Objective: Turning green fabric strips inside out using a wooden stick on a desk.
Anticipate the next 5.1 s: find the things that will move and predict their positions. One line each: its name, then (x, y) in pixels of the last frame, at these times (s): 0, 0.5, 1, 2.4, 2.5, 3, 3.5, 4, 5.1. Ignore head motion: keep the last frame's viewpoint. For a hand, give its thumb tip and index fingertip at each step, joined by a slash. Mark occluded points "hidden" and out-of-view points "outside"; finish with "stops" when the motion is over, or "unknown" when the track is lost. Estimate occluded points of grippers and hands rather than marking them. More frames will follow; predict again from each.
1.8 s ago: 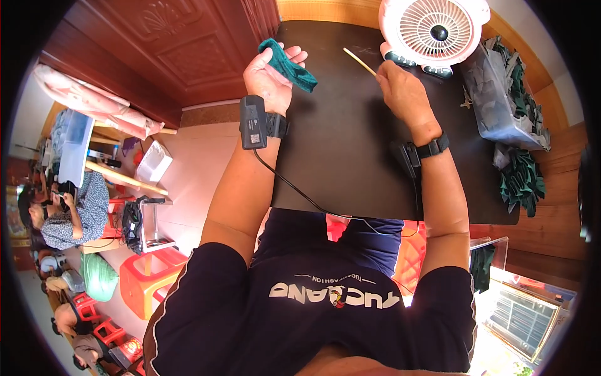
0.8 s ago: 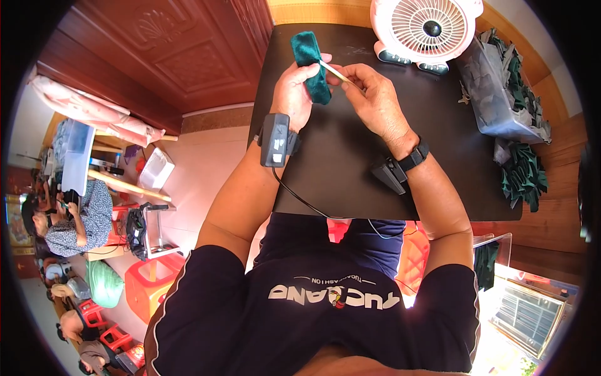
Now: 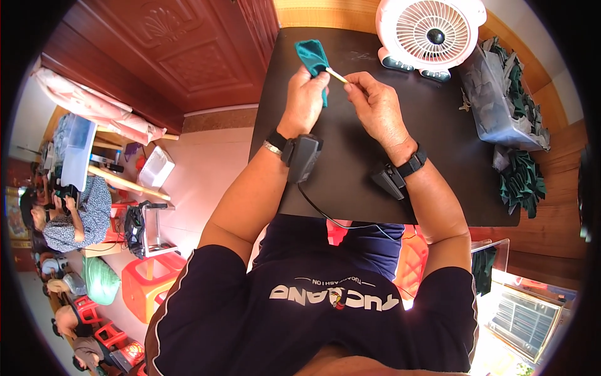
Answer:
green velvet fabric strip: (316, 64) (325, 64) (323, 80) (321, 69) (321, 71) (323, 73) (317, 77) stops
left hand: (327, 73)/(331, 71) (340, 84)/(343, 71) (301, 65)/(309, 54) (303, 64)/(311, 58) (300, 62)/(306, 56) (302, 62)/(308, 61) (293, 65)/(297, 51) (293, 68)/(296, 55) (288, 62)/(306, 48)

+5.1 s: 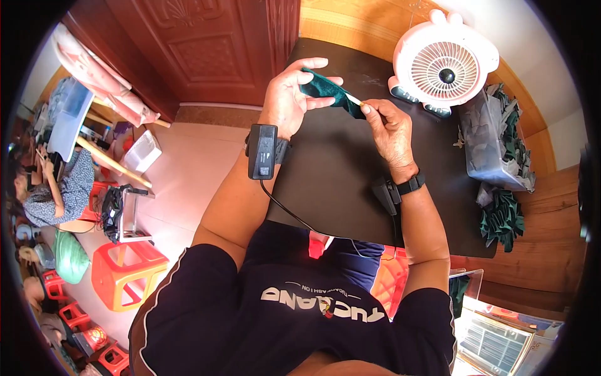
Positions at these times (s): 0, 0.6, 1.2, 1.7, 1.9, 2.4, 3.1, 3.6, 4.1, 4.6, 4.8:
green velvet fabric strip: (332, 91) (328, 92) (340, 92) (335, 93) (333, 99) (332, 97) (329, 96) (339, 95) (364, 75) (340, 109) (344, 107)
thin wooden stick: (355, 101) (356, 102) (360, 106) (357, 102) (352, 110) (352, 104) (349, 105) (360, 101) (385, 92) (360, 125) (365, 135)
left hand: (307, 74)/(326, 64) (304, 76)/(317, 66) (313, 80)/(332, 77) (306, 77)/(322, 76) (309, 83)/(324, 83) (303, 80)/(317, 79) (305, 81)/(318, 82) (316, 84)/(324, 90) (314, 78)/(323, 88) (309, 89)/(325, 75) (307, 88)/(320, 80)
right hand: (364, 106)/(365, 107) (362, 108)/(367, 108) (364, 109)/(360, 120) (360, 109)/(362, 110) (357, 114)/(356, 121) (356, 112)/(357, 114) (354, 112)/(355, 118) (363, 104)/(362, 113) (388, 95)/(383, 104) (359, 113)/(355, 133) (359, 116)/(357, 137)

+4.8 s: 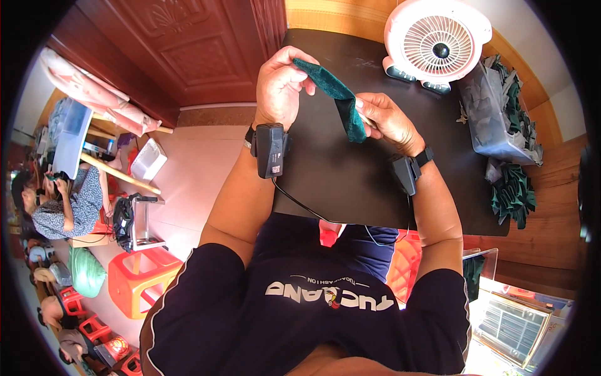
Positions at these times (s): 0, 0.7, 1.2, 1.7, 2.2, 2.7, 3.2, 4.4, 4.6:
green velvet fabric strip: (338, 91) (329, 85) (325, 80) (326, 80) (321, 87) (311, 79) (321, 88) (344, 51) (325, 69)
thin wooden stick: (363, 118) (351, 94) (349, 84) (349, 84) (344, 88) (342, 86) (341, 90) (359, 71) (343, 80)
left hand: (299, 77)/(310, 67) (289, 68)/(302, 45) (296, 55)/(310, 56) (297, 54)/(306, 56) (294, 58)/(299, 61) (278, 48)/(293, 49) (304, 62)/(310, 60) (326, 80)/(329, 74) (297, 61)/(299, 42)
right hand: (355, 99)/(355, 121) (353, 90)/(353, 109) (354, 92)/(356, 95) (356, 91)/(355, 97) (352, 95)/(354, 96) (352, 95)/(355, 96) (350, 97)/(354, 98) (365, 80)/(364, 91) (353, 88)/(354, 98)

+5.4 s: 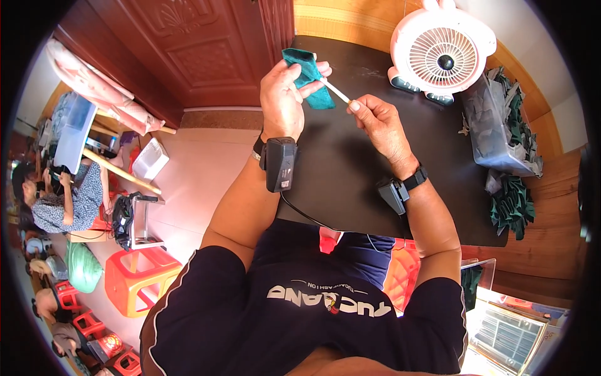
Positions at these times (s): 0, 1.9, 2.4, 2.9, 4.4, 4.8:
green velvet fabric strip: (310, 77) (326, 77) (329, 86) (328, 87) (330, 93) (329, 94)
thin wooden stick: (338, 93) (346, 94) (347, 93) (344, 99) (348, 103) (343, 103)
left hand: (298, 65)/(315, 58) (314, 74)/(328, 69) (282, 69)/(281, 45) (295, 72)/(311, 62) (303, 76)/(317, 76) (303, 76)/(317, 76)

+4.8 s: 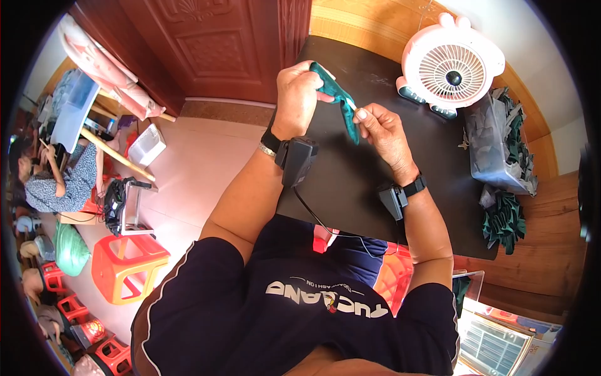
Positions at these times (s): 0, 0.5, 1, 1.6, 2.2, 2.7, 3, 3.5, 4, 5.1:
green velvet fabric strip: (341, 97) (339, 103) (335, 95) (337, 96) (353, 91) (353, 95) (353, 90) (357, 92) (359, 81) (355, 85)
thin wooden stick: (352, 106) (351, 111) (349, 105) (351, 106) (366, 98) (368, 103) (370, 96) (375, 98) (377, 94) (376, 100)
left hand: (317, 76)/(331, 77) (323, 82)/(336, 84) (314, 75)/(325, 75) (323, 81)/(335, 82) (327, 66)/(339, 67) (331, 69)/(343, 70) (333, 72)/(343, 73) (333, 79)/(340, 81) (317, 75)/(329, 78) (323, 67)/(333, 83)
right hand: (355, 115)/(356, 124) (355, 114)/(356, 128) (350, 117)/(352, 116) (355, 117)/(347, 120) (368, 107)/(372, 109) (371, 106)/(369, 119) (375, 105)/(377, 110) (381, 100)/(375, 115) (381, 99)/(379, 110) (377, 104)/(390, 106)

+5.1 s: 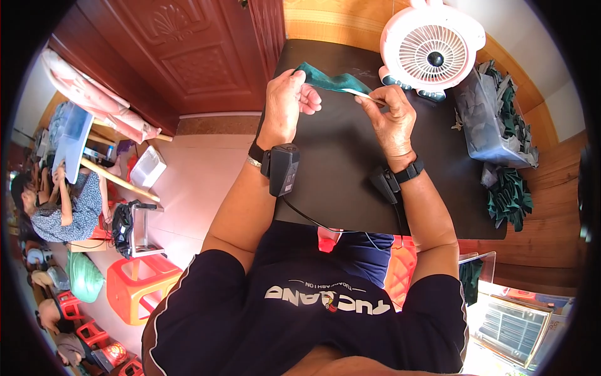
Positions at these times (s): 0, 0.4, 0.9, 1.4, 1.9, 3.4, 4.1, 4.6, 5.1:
green velvet fabric strip: (334, 82) (333, 83) (335, 82) (329, 88) (320, 91) (308, 77) (330, 177) (344, 177) (347, 174)
thin wooden stick: (359, 94) (358, 92) (360, 88) (349, 91) (341, 100) (348, 87) (341, 197) (355, 191) (361, 188)
left hand: (300, 70)/(313, 83) (298, 79)/(312, 92) (319, 88)/(323, 105) (286, 74)/(284, 55) (290, 74)/(307, 71) (262, 63)/(281, 56) (310, 140)/(332, 130) (324, 136)/(343, 130) (321, 145)/(334, 118)
right hand: (360, 98)/(374, 98) (361, 97)/(376, 99) (362, 96)/(375, 98) (356, 98)/(360, 106) (348, 102)/(352, 118) (352, 103)/(356, 96) (349, 209)/(333, 213) (357, 205)/(352, 200) (358, 206)/(363, 204)

